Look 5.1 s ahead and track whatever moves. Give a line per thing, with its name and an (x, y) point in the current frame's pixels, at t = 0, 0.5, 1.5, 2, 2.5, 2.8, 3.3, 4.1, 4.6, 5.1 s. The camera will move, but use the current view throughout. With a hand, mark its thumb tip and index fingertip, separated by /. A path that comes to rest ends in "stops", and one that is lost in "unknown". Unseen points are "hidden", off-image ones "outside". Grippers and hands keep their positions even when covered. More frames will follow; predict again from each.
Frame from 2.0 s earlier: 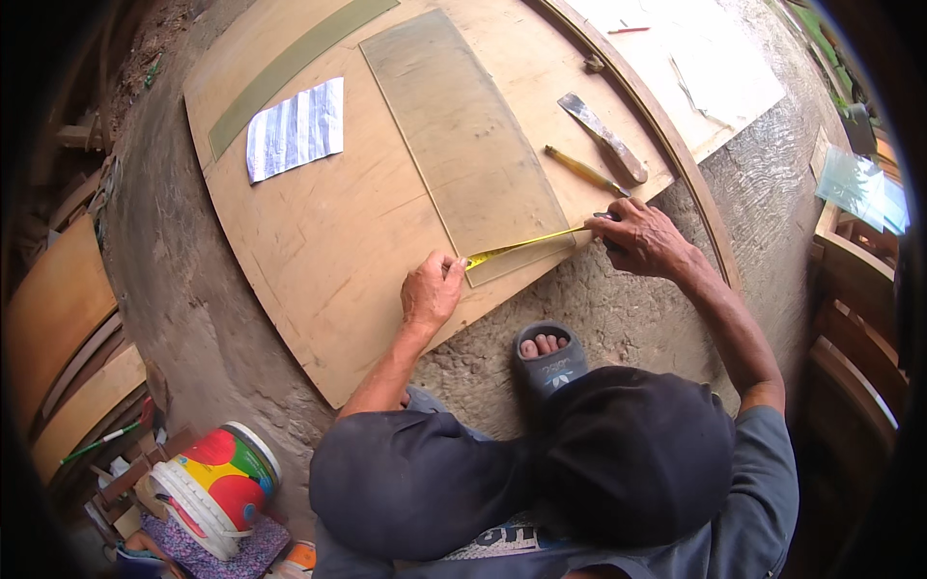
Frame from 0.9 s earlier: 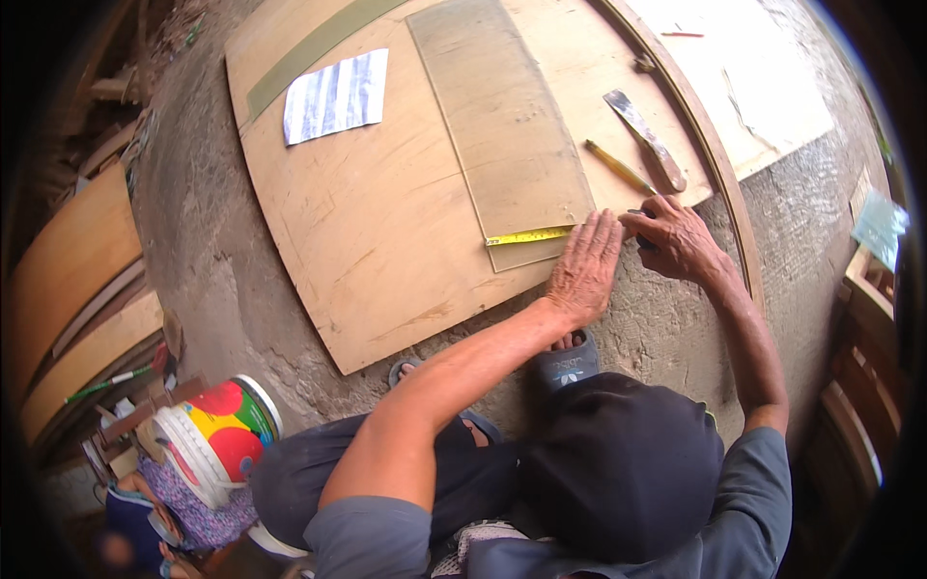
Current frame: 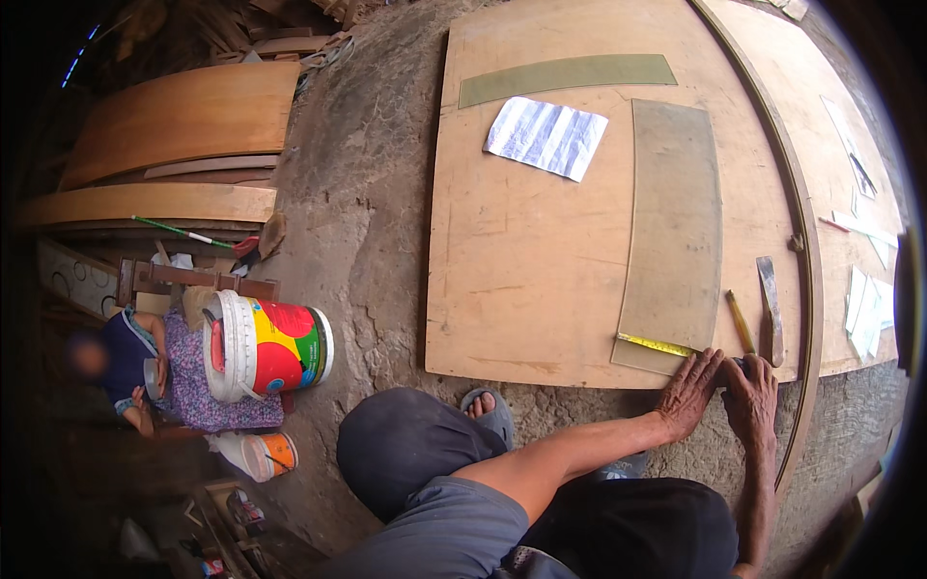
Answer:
blue and orange tape measure with yellow blade: (733, 371) (731, 375) (736, 384) (728, 373) (727, 375) (728, 384) (737, 393) (740, 374) (745, 385) (744, 385)
red pencil: (834, 224) (834, 224) (834, 224) (834, 224) (834, 224) (834, 224) (832, 220) (760, 376) (714, 376) (712, 377)
left hand: (705, 396)/(717, 364) (707, 395)/(720, 363) (696, 404)/(714, 363) (685, 407)/(708, 357) (685, 408)/(705, 360) (687, 413)/(706, 367) (693, 409)/(708, 375) (700, 402)/(715, 368) (690, 388)/(721, 367) (695, 399)/(717, 368)
right hand: (733, 396)/(730, 361) (728, 400)/(733, 358) (752, 325)/(759, 314) (739, 462)/(740, 459) (782, 376)/(783, 369) (830, 254)/(838, 228) (831, 230)/(827, 222) (775, 348)/(751, 346) (698, 366)/(698, 363) (693, 368)/(696, 365)

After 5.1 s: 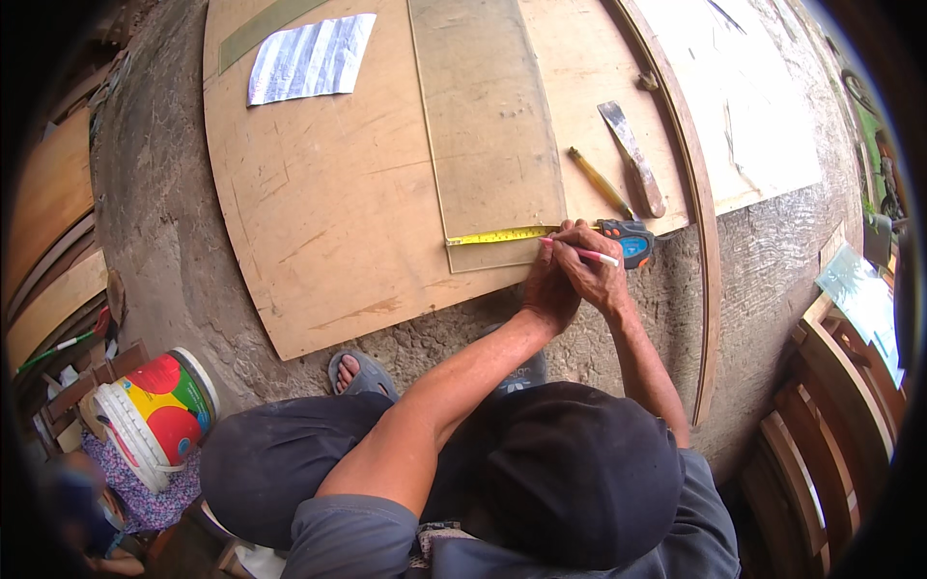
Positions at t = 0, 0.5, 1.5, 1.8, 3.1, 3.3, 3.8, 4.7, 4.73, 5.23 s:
blue and orange tape measure with yellow blade: (627, 243) (628, 243) (614, 243) (618, 245) (561, 21) (561, 21) (560, 32) (563, 27) (562, 27) (582, 22)
red pencil: (582, 250) (578, 249) (620, 240) (610, 227) (545, 1) outside (549, 6) (565, 2) (565, 2) (543, 1)
left hand: (574, 272)/(588, 234) (580, 272)/(590, 233) (579, 284)/(588, 246) (578, 286)/(588, 248) (508, 80)/(474, 47) (497, 56)/(461, 21) (560, 63)/(530, 18) stops
right hand: (556, 247)/(558, 241) (551, 246)/(554, 241) (602, 255)/(599, 226) (610, 269)/(595, 230) (555, 23)/(539, 17) (558, 28)/(537, 16) (554, 33)/(540, 20) (559, 38)/(554, 7) (560, 39)/(555, 7) outside/(519, 1)

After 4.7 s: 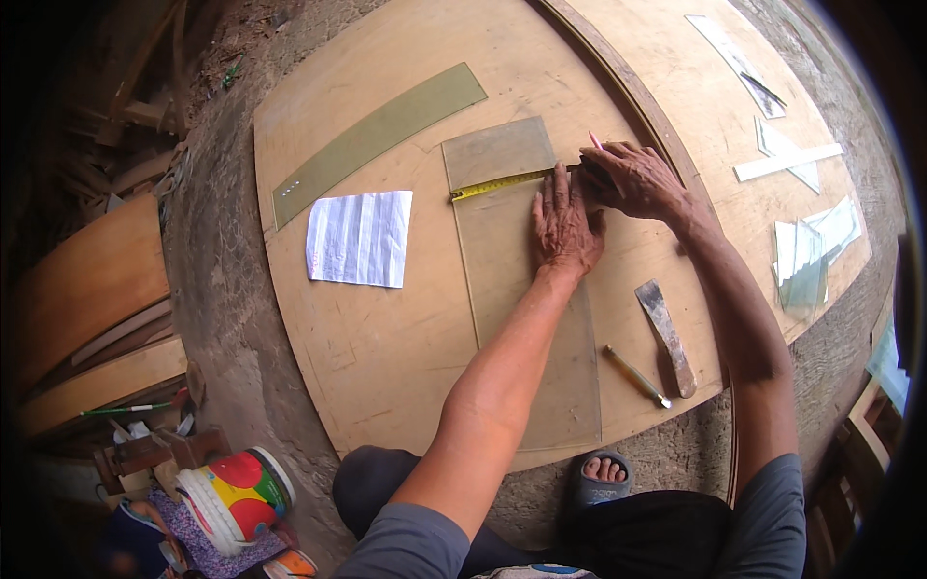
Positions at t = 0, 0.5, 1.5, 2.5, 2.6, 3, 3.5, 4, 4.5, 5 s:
blue and orange tape measure with yellow blade: (600, 178) (619, 163) (618, 167) (619, 166) (605, 172) (602, 175) (552, 254) (615, 160) (633, 146) (633, 146)
red pencil: (598, 146) (574, 162) (560, 169) (562, 167) (593, 147) (598, 137) (550, 230) (614, 131) (606, 151) (649, 200)
left hand: (600, 215)/(570, 171) (601, 211)/(573, 168) (604, 206)/(578, 167) (603, 208)/(575, 165) (602, 212)/(572, 166) (595, 205)/(566, 163) (490, 229)/(499, 222) (465, 347)/(441, 321) (497, 360)/(473, 331) (515, 353)/(487, 323)
right hand: (598, 193)/(589, 152) (556, 152)/(550, 157) (546, 169)/(546, 173) (550, 162)/(548, 163) (571, 156)/(563, 138) (613, 198)/(589, 154) (546, 289)/(538, 235) (605, 176)/(605, 146) (619, 183)/(608, 167) (666, 245)/(660, 224)

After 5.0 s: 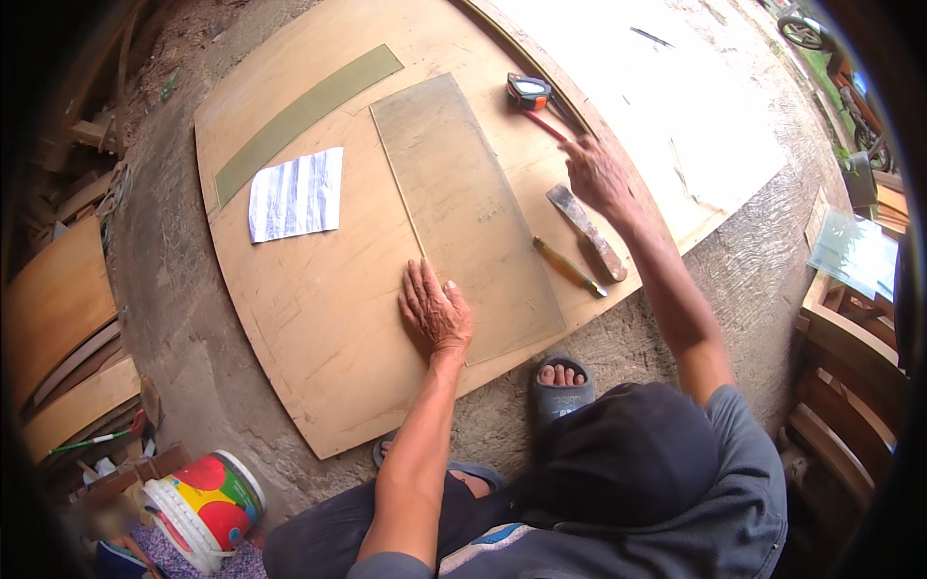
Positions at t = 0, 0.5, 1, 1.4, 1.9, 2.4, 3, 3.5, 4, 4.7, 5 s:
metal scraper with wooden handle: (587, 232) (585, 233) (576, 249) (546, 229) (575, 308) (528, 282) (525, 225) (486, 205) (506, 210) (451, 147) (466, 114)
left hand: (450, 284)/(419, 260) (452, 279)/(428, 253) (452, 275)/(432, 254) (447, 257)/(429, 247) (448, 268)/(427, 245) (453, 271)/(435, 245) (454, 273)/(434, 247) stops
right hand: (570, 164)/(562, 149) (590, 254)/(588, 230) (570, 246)/(570, 235) (541, 226)/(533, 211) (587, 328)/(571, 286) (549, 301)/(522, 280) (542, 222)/(506, 220) (524, 212)/(487, 210) (528, 217)/(501, 209) (471, 156)/(452, 153) (477, 119)/(454, 117)

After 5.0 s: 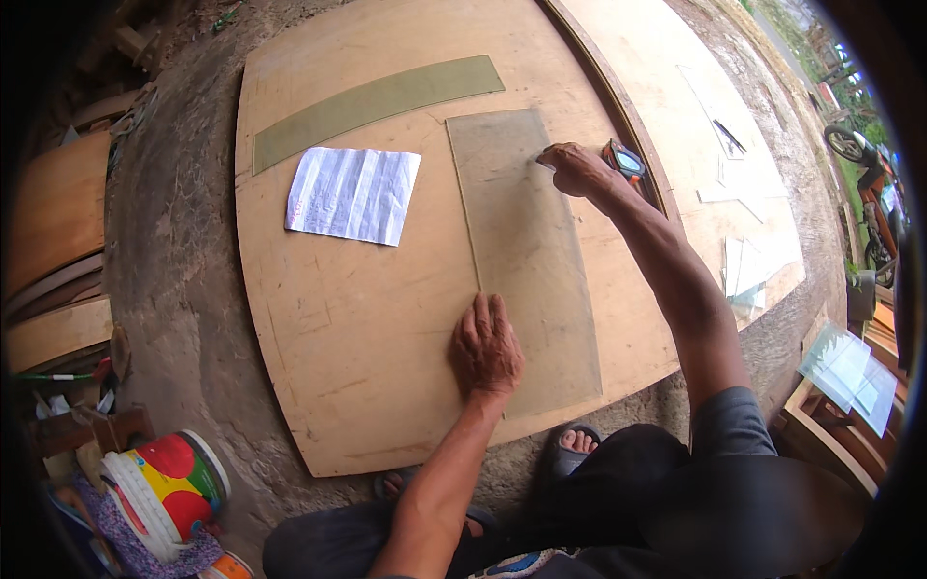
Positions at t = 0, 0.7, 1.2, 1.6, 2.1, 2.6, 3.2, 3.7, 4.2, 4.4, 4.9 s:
metal scraper with wooden handle: (553, 162) (531, 144) (523, 125) (535, 189) (563, 260) (589, 326) (565, 337) (571, 379) (603, 388) (597, 383) (601, 345)
right hand: (563, 171)/(538, 159) (543, 152)/(528, 144) (535, 136)/(524, 130) (547, 201)/(529, 194) (578, 266)/(549, 253) (607, 335)/(576, 319) (588, 351)/(556, 338) (577, 382)/(555, 369) (621, 409)/(599, 382) (612, 399)/(594, 371) (598, 363)/(599, 327)

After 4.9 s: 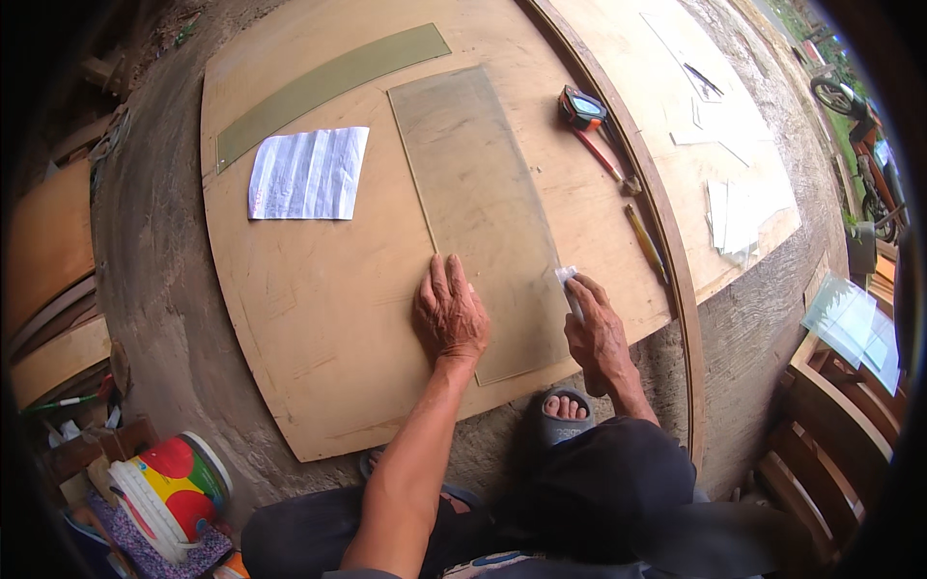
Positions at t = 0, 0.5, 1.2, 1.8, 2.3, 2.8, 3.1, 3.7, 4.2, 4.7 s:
metal scraper with wooden handle: (575, 301) (601, 279) (601, 251) (610, 250) (620, 249) (633, 264) (640, 271) stops
wide rectangular glass pane: (485, 220) (485, 220) (485, 220) (485, 220) (487, 227) (507, 223) (503, 221) (498, 215) (495, 226) (495, 227)
left hand: (469, 288)/(452, 258) (463, 299)/(448, 265) (464, 289)/(448, 259) (462, 286)/(444, 257) (447, 261)/(425, 246) (470, 254)/(444, 241) (453, 226)/(431, 211) (429, 94)/(415, 76) (414, 111)/(403, 94) (413, 180)/(418, 143)
right hand: (575, 321)/(572, 282) (601, 301)/(599, 261) (605, 269)/(596, 236) (617, 271)/(607, 240) (631, 272)/(617, 240) (624, 276)/(621, 253) (613, 303)/(612, 280) (612, 313)/(608, 282) (613, 312)/(610, 277) (611, 305)/(609, 271)

